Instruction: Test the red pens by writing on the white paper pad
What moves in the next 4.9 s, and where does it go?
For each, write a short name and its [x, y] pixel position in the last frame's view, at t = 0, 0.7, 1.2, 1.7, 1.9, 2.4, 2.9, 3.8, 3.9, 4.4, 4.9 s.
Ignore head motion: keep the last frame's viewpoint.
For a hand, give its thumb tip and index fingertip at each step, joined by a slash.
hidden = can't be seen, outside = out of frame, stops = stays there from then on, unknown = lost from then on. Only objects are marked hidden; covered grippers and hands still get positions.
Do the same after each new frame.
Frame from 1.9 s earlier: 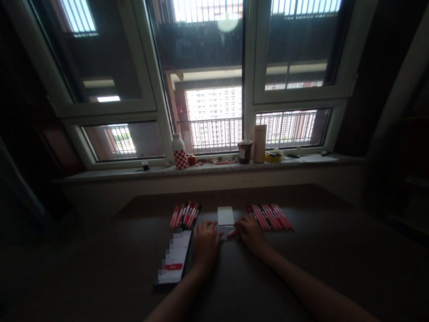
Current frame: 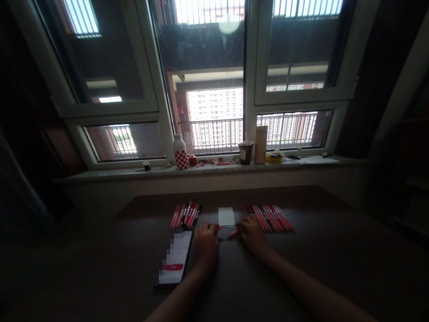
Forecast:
red pen grip section: [233, 235] [233, 235] [233, 235] [233, 235] [233, 235] [233, 235] [233, 235] [232, 235] [232, 234] [234, 225] [238, 223]
left hand: [217, 228]/[220, 227] [220, 229]/[223, 228] [223, 230]/[226, 230] [224, 230]/[227, 230] [224, 230]/[227, 230] [224, 231]/[228, 231] [224, 231]/[227, 230] [218, 230]/[219, 229] stops
right hand: [240, 227]/[235, 227] [240, 227]/[234, 228] [236, 228]/[232, 229] [236, 229]/[231, 223] [239, 228]/[234, 227] [235, 228]/[231, 228] [235, 229]/[230, 228] [238, 232]/[232, 219] [237, 232]/[231, 220] [237, 226]/[231, 223] [240, 223]/[236, 222]

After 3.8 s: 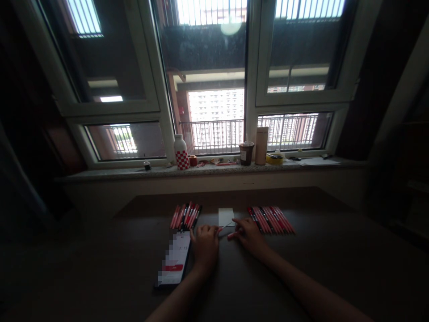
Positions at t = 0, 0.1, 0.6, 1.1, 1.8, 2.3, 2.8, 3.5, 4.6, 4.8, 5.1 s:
red pen: [221, 230] [220, 230] [220, 229] [219, 229] [223, 229] [227, 229] stops
red pen grip section: [232, 236] [232, 235] [234, 226] [238, 224] [232, 228] hidden hidden hidden hidden hidden hidden
right hand: [238, 233]/[231, 220] [236, 233]/[231, 221] [237, 227]/[231, 224] [240, 224]/[236, 223] [237, 228]/[231, 227] [235, 230]/[229, 228] [235, 230]/[229, 229] [235, 231]/[229, 231] [233, 231]/[232, 231] [233, 231]/[232, 232] [234, 233]/[232, 226]

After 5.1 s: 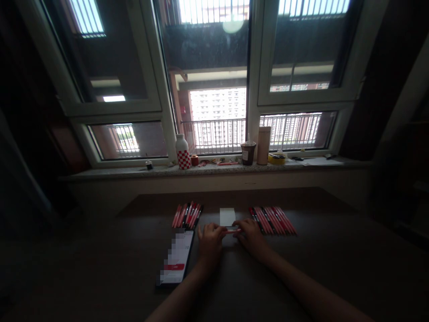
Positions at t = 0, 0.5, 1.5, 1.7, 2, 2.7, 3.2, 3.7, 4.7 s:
right hand: [236, 233]/[233, 226] [235, 231]/[233, 230] [234, 230]/[234, 231] [234, 230]/[234, 231] [235, 232]/[233, 228] [235, 233]/[233, 229] [233, 233]/[233, 230] [234, 232]/[233, 231] [235, 232]/[233, 235]

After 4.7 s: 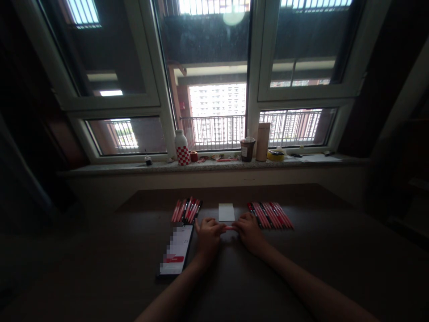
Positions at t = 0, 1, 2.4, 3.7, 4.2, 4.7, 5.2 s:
red pen: [229, 227] [229, 227] [229, 225] [243, 223] stops
left hand: [224, 228]/[228, 228] [223, 228]/[227, 225] [221, 227]/[224, 224] [220, 224]/[222, 225] [220, 225]/[221, 226] [220, 225]/[222, 225] [225, 228]/[226, 219]
right hand: [233, 227]/[231, 230] [232, 226]/[230, 222] [231, 226]/[233, 225] [255, 203]/[248, 214] stops

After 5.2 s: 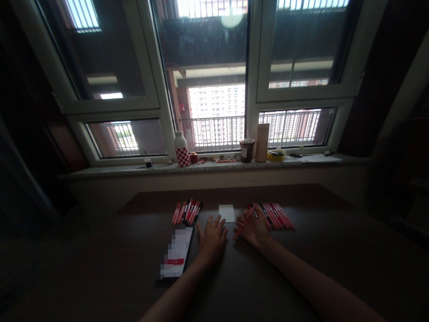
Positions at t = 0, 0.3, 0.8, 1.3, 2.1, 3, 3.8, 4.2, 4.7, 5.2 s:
white paper pad: [227, 213] [227, 213] [223, 217] [225, 221] [229, 228] [233, 236] stops
left hand: [225, 230]/[227, 220] [225, 231]/[227, 224] [225, 232]/[225, 227] [225, 233]/[225, 230] [225, 234]/[227, 232] [228, 239]/[229, 233] stops
right hand: [254, 205]/[249, 217] [253, 205]/[250, 217] [242, 216]/[243, 209] [239, 214]/[246, 214] [236, 216]/[236, 217] [235, 224]/[233, 226] [235, 225]/[233, 226] [236, 224]/[234, 225] [237, 223]/[236, 223] [238, 221]/[237, 222]

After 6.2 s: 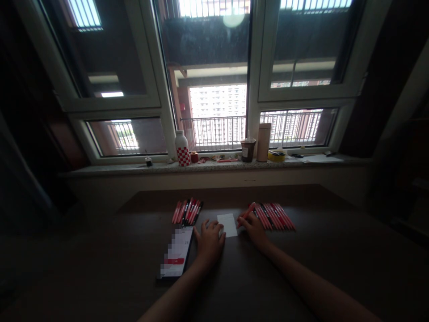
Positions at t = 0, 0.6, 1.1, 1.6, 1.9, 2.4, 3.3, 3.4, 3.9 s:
red pen: [246, 214] [243, 216] [241, 218] [240, 216] [234, 213] [230, 222] [228, 226] [229, 225] [245, 214]
left hand: [224, 233]/[224, 228] [223, 232]/[223, 223] [224, 232]/[224, 225] [225, 232]/[225, 225] [225, 232]/[224, 224] [220, 226]/[221, 214] [218, 225]/[221, 221] [218, 227]/[218, 214] [223, 233]/[224, 222]
right hand: [239, 217]/[240, 221] [240, 220]/[250, 198] [239, 221]/[249, 199] [238, 221]/[241, 205] [238, 218]/[235, 213] [237, 223]/[231, 221] [237, 226]/[233, 226] [238, 226]/[234, 226] [247, 216]/[246, 217]

